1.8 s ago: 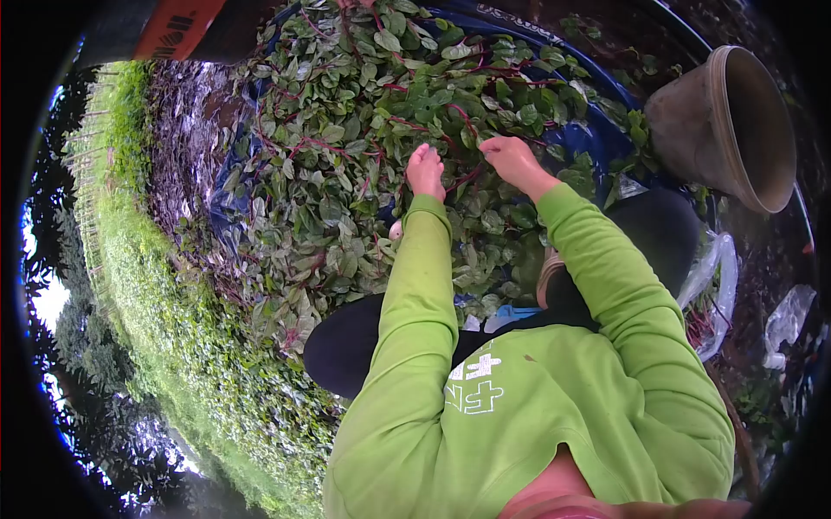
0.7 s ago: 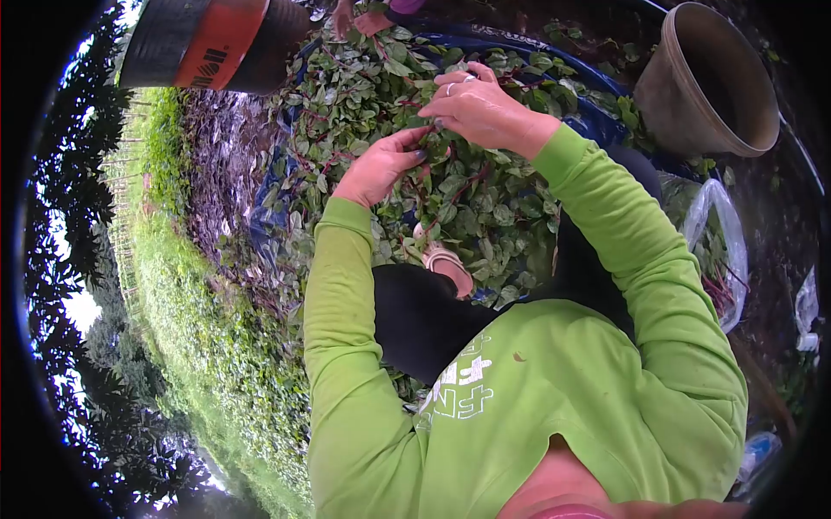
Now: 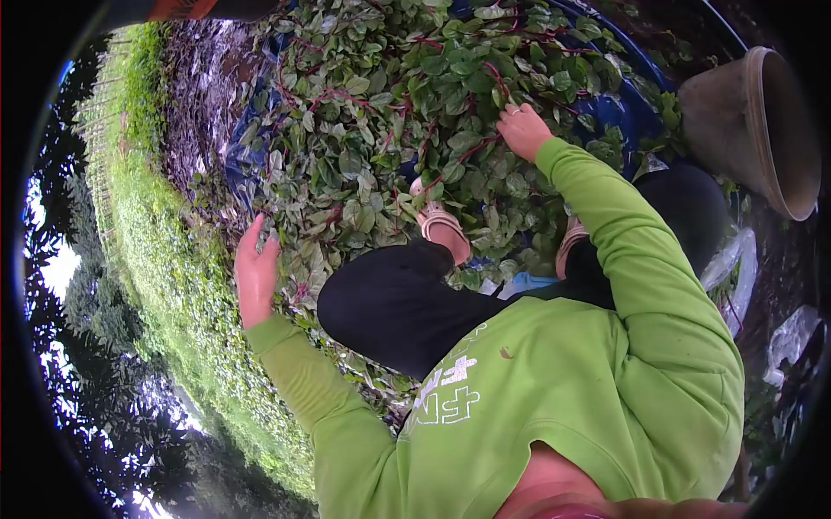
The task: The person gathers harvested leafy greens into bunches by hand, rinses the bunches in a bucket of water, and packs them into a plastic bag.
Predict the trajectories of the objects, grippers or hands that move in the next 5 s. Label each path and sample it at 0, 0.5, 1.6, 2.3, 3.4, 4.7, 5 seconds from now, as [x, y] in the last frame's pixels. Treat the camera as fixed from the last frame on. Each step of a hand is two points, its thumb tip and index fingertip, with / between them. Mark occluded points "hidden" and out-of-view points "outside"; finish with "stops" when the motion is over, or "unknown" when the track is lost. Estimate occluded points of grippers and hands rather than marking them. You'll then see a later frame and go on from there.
bunch of red-stemmed leafy greens: [499, 88] [506, 89] [530, 145] [488, 119] [524, 167] [552, 161] [522, 151]
left hand: [272, 238]/[260, 216] [388, 176]/[393, 150] [486, 132]/[493, 120] [445, 123]/[454, 119] [500, 131]/[506, 124] [458, 121]/[464, 111] [527, 148]/[528, 131]
right hand: [511, 136]/[509, 131] [518, 149]/[517, 144] [552, 137]/[539, 126] [523, 117]/[525, 136] [541, 153]/[532, 149] [560, 140]/[561, 133] [537, 132]/[540, 111]

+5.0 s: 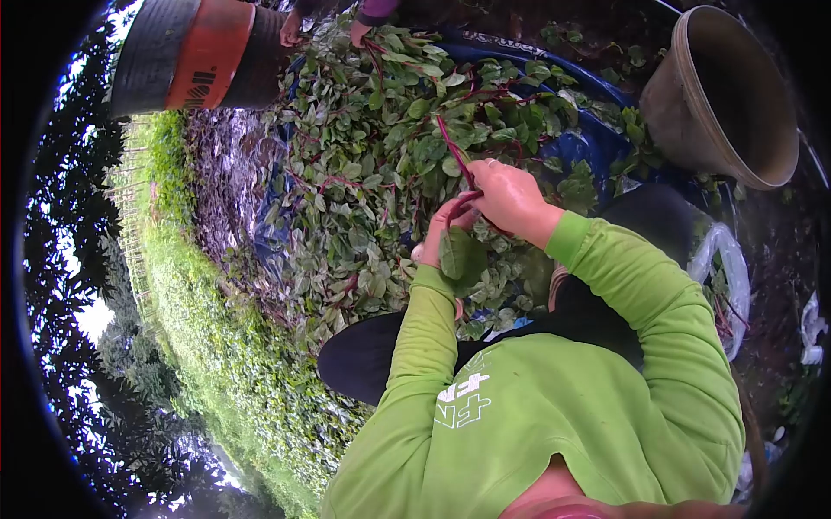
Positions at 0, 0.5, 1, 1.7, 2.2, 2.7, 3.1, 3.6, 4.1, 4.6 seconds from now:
bunch of red-stemmed leafy greens: [470, 214] [451, 220] [453, 209] [459, 248] [467, 252] [445, 246] [484, 288] [469, 254] [473, 232] [471, 239]
left hand: [475, 210]/[477, 193] [434, 231]/[435, 172] [413, 215]/[417, 211] [459, 248]/[465, 238] [443, 219]/[455, 215] [453, 204]/[456, 187] [471, 252]/[484, 250] [423, 122]/[425, 116] [414, 140]/[415, 130] [442, 171]/[452, 160]
right hand: [474, 196]/[475, 177] [468, 213]/[458, 202] [478, 204]/[471, 191] [475, 242]/[475, 235] [455, 227]/[455, 220] [439, 217]/[440, 204] [489, 270]/[489, 261] [477, 248]/[475, 244] [480, 226]/[477, 217] [467, 207]/[477, 197]

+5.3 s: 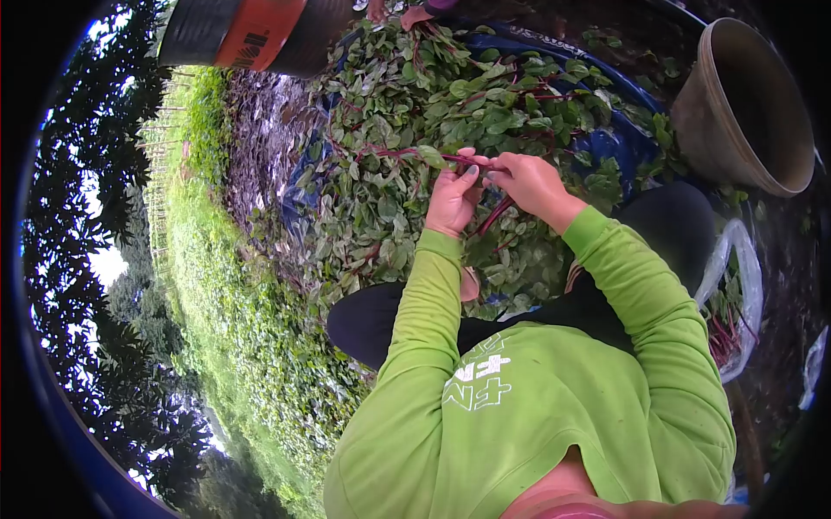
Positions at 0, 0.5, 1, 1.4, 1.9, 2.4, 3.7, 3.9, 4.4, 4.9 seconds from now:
bunch of red-stemmed leafy greens: [497, 208] [507, 213] [510, 241] [507, 245] [500, 236] [501, 234] [520, 215] [510, 220] [498, 201] [502, 208]
left hand: [474, 171]/[472, 150] [371, 200]/[360, 207] [491, 208]/[486, 202] [414, 225]/[413, 216] [420, 193]/[461, 208] [348, 205]/[362, 210] [537, 134]/[533, 129] [525, 123]/[519, 119] [474, 147]/[477, 148] [456, 143]/[460, 142]
right hand: [494, 176]/[500, 171] [499, 180]/[505, 177] [507, 205]/[507, 204] [498, 212]/[493, 210] [496, 206]/[494, 205] [501, 201]/[493, 196] [515, 216]/[518, 211] [517, 223]/[518, 215] [508, 198]/[509, 185] [501, 203]/[499, 186]

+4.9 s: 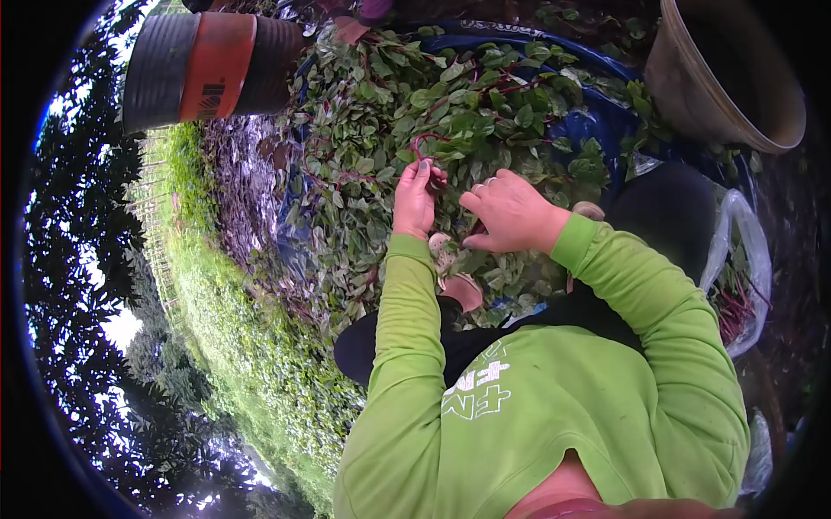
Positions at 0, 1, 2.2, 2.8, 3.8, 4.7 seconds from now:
bunch of red-stemmed leafy greens: [480, 227] [483, 229] [479, 233] [482, 245] [475, 246] [489, 251]
left hand: [423, 164]/[427, 161] [456, 202]/[459, 195] [432, 228]/[439, 220] [449, 231]/[456, 221] [472, 234]/[479, 221] [456, 217]/[459, 212]
right hand: [478, 222]/[473, 204] [476, 202]/[476, 196] [468, 203]/[473, 198] [464, 221]/[470, 215] [464, 221]/[469, 216] [497, 241]/[494, 238]

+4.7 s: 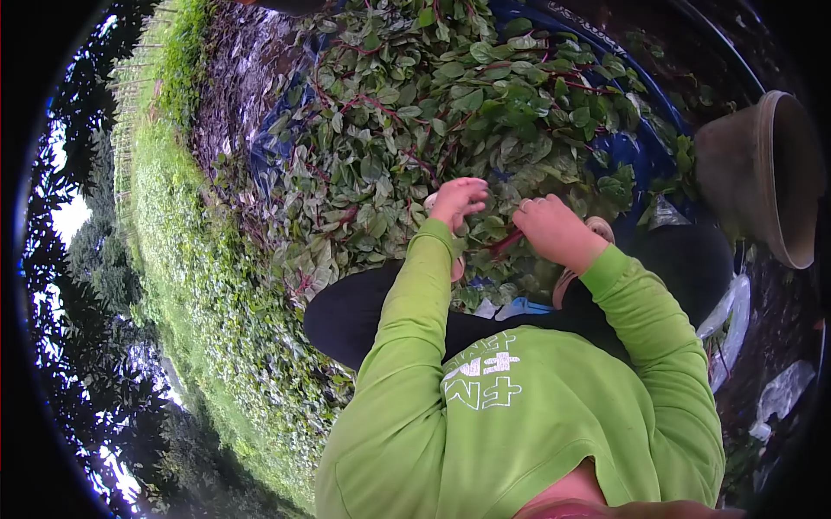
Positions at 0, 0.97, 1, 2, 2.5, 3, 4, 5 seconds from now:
bunch of red-stemmed leafy greens: [517, 236] [517, 222] [519, 220] [537, 229] [539, 217] [518, 185] [532, 215] [539, 199]
left hand: [481, 186]/[484, 182] [489, 88]/[493, 76] [506, 80]/[513, 69] [515, 122]/[519, 107] [532, 112]/[528, 104] [510, 161]/[519, 152] [461, 149]/[453, 128] [516, 174]/[538, 161]
right hand: [529, 229]/[526, 224] [523, 221]/[525, 216] [524, 221]/[527, 216] [537, 224]/[540, 218] [537, 220]/[538, 210] [536, 188]/[533, 176] [543, 210]/[541, 206] [554, 202]/[555, 193]

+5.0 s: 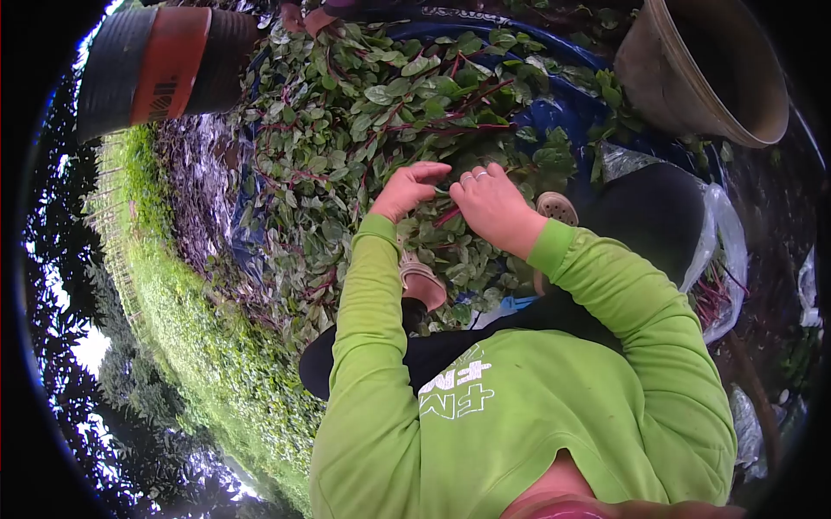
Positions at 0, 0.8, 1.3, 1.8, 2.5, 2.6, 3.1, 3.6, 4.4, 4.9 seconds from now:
bunch of red-stemmed leafy greens: [461, 208] [462, 208] [462, 218] [466, 228] [459, 229] [462, 243] [472, 230] [465, 212] [460, 221] [457, 226]
long leafy vine: hidden hidden hidden hidden hidden hidden [451, 74] [451, 74] [427, 97] [386, 139]
left hand: [433, 192]/[449, 171] [447, 172]/[446, 162] [459, 180]/[467, 182] [421, 142]/[426, 129] [436, 199]/[439, 191] [400, 213]/[402, 209] [466, 119]/[466, 111] [425, 193]/[436, 179] [430, 111]/[425, 104] [361, 168]/[360, 147]
right hand: [472, 205]/[469, 196] [472, 198]/[466, 187] [466, 223]/[465, 219] [462, 223]/[464, 217] [464, 214]/[463, 206] [463, 231]/[464, 226] [474, 217]/[475, 211] [473, 201]/[472, 195] [466, 211]/[462, 207] [466, 206]/[462, 203]

